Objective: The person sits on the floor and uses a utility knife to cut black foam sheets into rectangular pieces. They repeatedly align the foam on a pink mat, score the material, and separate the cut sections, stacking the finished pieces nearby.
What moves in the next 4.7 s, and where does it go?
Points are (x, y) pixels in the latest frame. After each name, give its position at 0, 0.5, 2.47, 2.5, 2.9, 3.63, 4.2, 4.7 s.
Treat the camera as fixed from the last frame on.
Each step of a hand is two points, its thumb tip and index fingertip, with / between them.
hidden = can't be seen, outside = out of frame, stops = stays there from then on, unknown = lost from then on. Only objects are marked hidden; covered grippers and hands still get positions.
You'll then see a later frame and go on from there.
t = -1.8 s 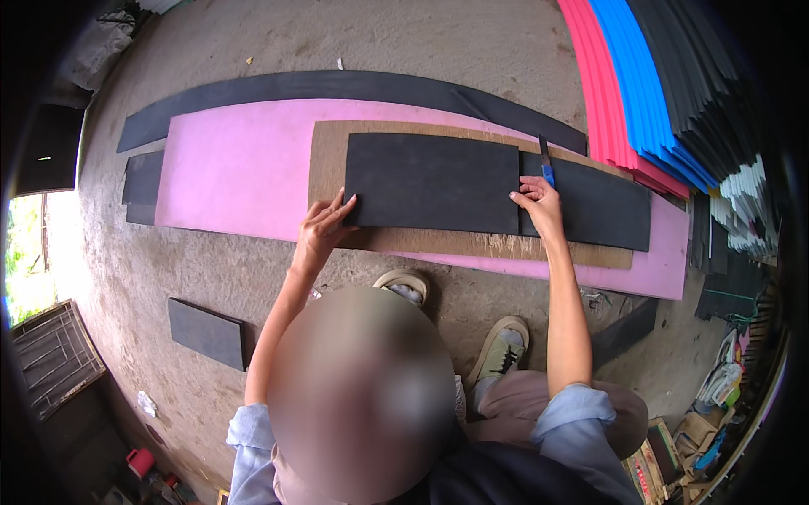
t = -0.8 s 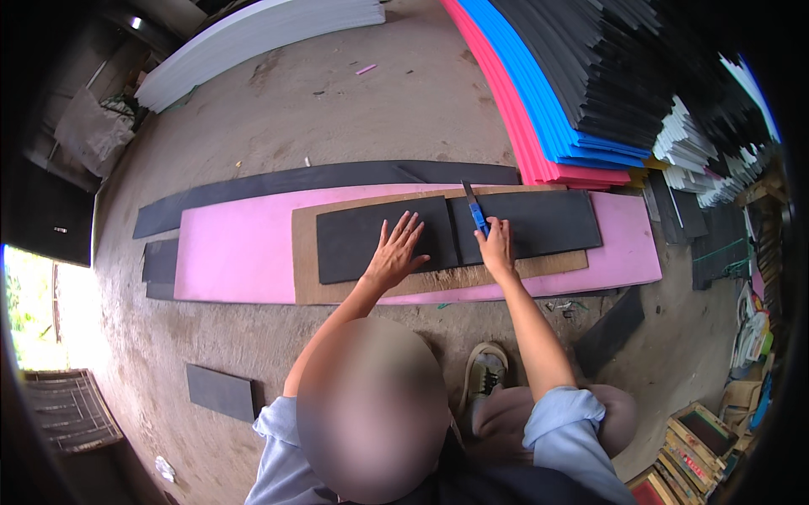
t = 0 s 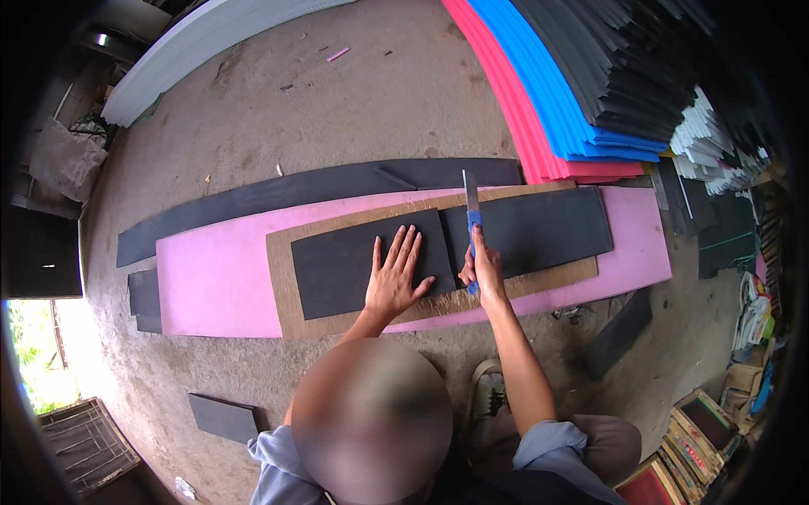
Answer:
blue utility knife: (474, 227) (447, 249) (449, 243) (449, 244) (456, 299) (444, 220) (458, 277) (468, 309)
right hand: (479, 226)/(472, 262) (456, 260)/(450, 265) (447, 241)/(452, 237) (448, 247)/(452, 242) (456, 308)/(463, 297) (445, 227)/(452, 225) (458, 279)/(461, 272) (464, 304)/(467, 304)

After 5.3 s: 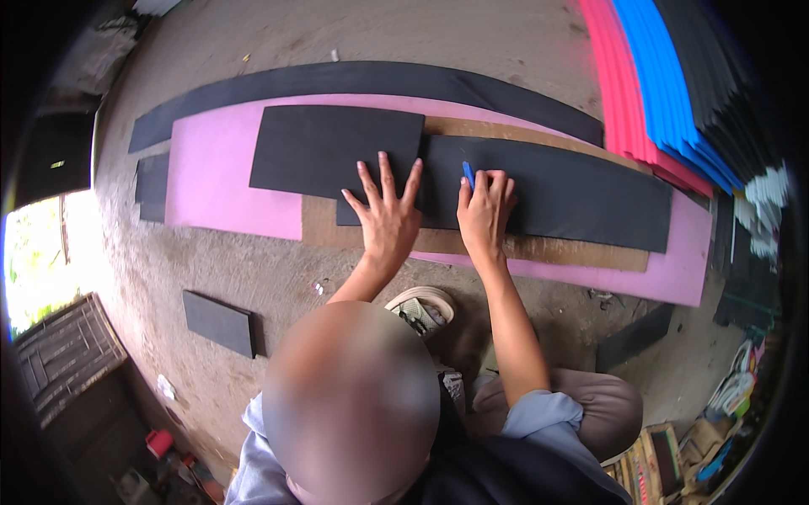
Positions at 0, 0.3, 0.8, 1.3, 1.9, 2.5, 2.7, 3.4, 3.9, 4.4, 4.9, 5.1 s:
blue utility knife: (469, 175) (465, 177) (564, 194) (624, 221) (573, 224) (547, 207) (548, 205) (547, 210) (538, 197) (518, 197) (519, 194) (518, 203)
black foam rectangle: (336, 150) (271, 148) stops
long black foam sheet: (537, 191) (518, 191) (542, 191) (573, 204) (590, 188) (580, 184) (580, 182) (579, 182) (583, 190) (566, 189) (570, 178) (571, 177)
left hand: (405, 207)/(419, 161) (340, 180)/(337, 141) (491, 195)/(495, 131) (516, 198)/(529, 175) (516, 168)/(516, 144) (511, 167)/(512, 144) (515, 169)/(516, 147) (516, 173)/(531, 154) (524, 183)/(523, 165) (524, 188)/(527, 172) (539, 185)/(530, 161) (537, 184)/(525, 160)
right hand: (469, 181)/(478, 182) (465, 181)/(476, 180) (559, 196)/(568, 193) (613, 223)/(623, 214) (554, 230)/(573, 202) (539, 218)/(546, 216) (542, 213)/(543, 217) (537, 220)/(540, 226) (528, 206)/(534, 212) (511, 203)/(518, 202) (514, 205)/(519, 210) (511, 214)/(515, 218)

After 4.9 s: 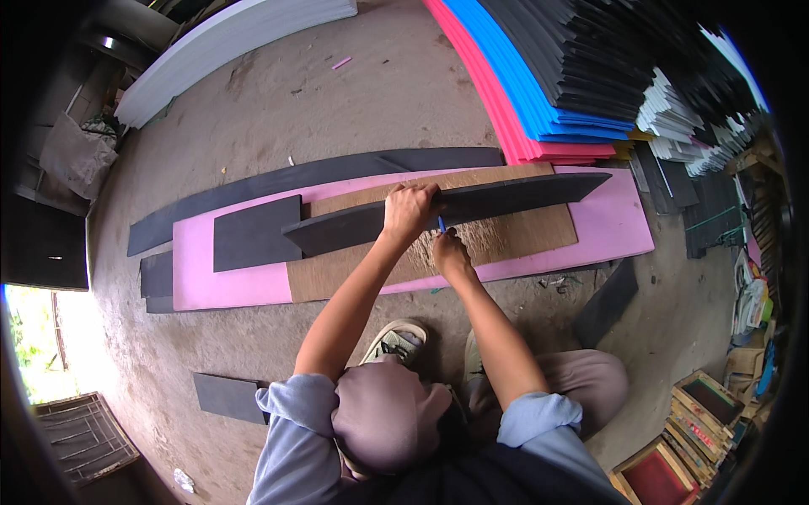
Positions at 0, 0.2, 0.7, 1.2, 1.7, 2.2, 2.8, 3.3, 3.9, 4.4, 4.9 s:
blue utility knife: (442, 225) (443, 231) (445, 253) (512, 228) (512, 187) (486, 185) (418, 220) (422, 225) (427, 231) stops
long black foam sheet: (483, 201) (483, 200) (516, 192) stops
black foam rectangle: hidden hidden (357, 229) (375, 187) (405, 102) (388, 160) (322, 197) (340, 181) (573, 162) (609, 299) (604, 316)
left hand: (445, 207)/(433, 194) (443, 208)/(430, 195) (444, 211)/(434, 196) (377, 145)/(368, 123) (310, 177)/(287, 154) (328, 229)/(320, 213) (328, 254)/(318, 251) (341, 256)/(336, 246) (499, 242)/(509, 203) (563, 317)/(574, 296) (563, 320)/(577, 302)
right hand: (441, 234)/(449, 238) (441, 241)/(447, 244) (442, 259)/(450, 261) (508, 226)/(509, 246) (508, 178)/(510, 181) (478, 177)/(479, 180) (416, 231)/(421, 216) (383, 225)/(384, 217) (569, 251)/(570, 239) (585, 341)/(589, 340) (581, 347)/(590, 350)

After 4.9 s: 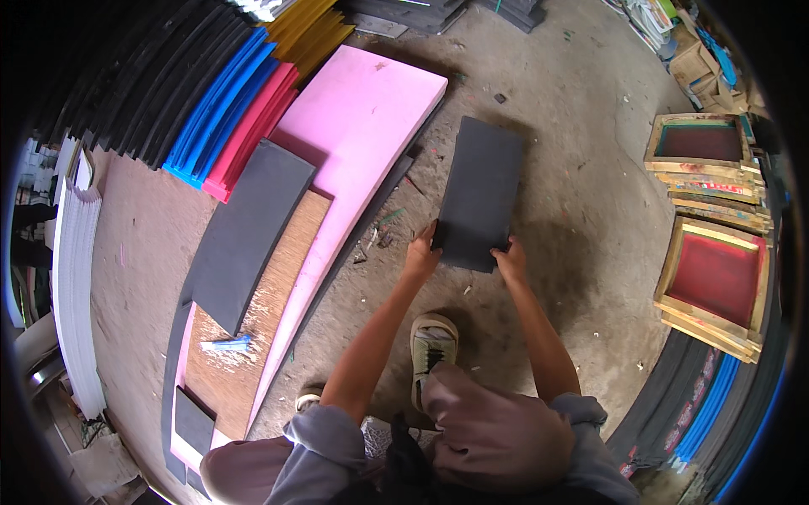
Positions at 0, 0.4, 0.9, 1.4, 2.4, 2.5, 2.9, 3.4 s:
blue utility knife: (229, 345) (229, 345) (229, 345) (229, 345) (242, 262) (220, 276) (195, 362) (206, 367)
black foam rectangle: (193, 420) (193, 420) (193, 420) (193, 420) (193, 420) (193, 420) (193, 420) (177, 431)
long black foam sheet: (253, 234) (253, 234) (253, 234) (253, 234) (292, 211) (273, 235) (248, 314) (252, 304)
left hand: (433, 250)/(429, 218) (436, 256)/(434, 221) (292, 314)/(288, 278) (224, 388)/(214, 380) (223, 309)/(221, 303) (211, 334)/(210, 328) (217, 415)/(211, 420) (199, 429)/(199, 437)
right hand: (487, 246)/(504, 233) (489, 253)/(510, 235) (339, 260)/(324, 238) (238, 338)/(227, 328) (258, 269)/(250, 244) (239, 282)/(228, 258) (214, 356)/(196, 348) (222, 359)/(205, 352)

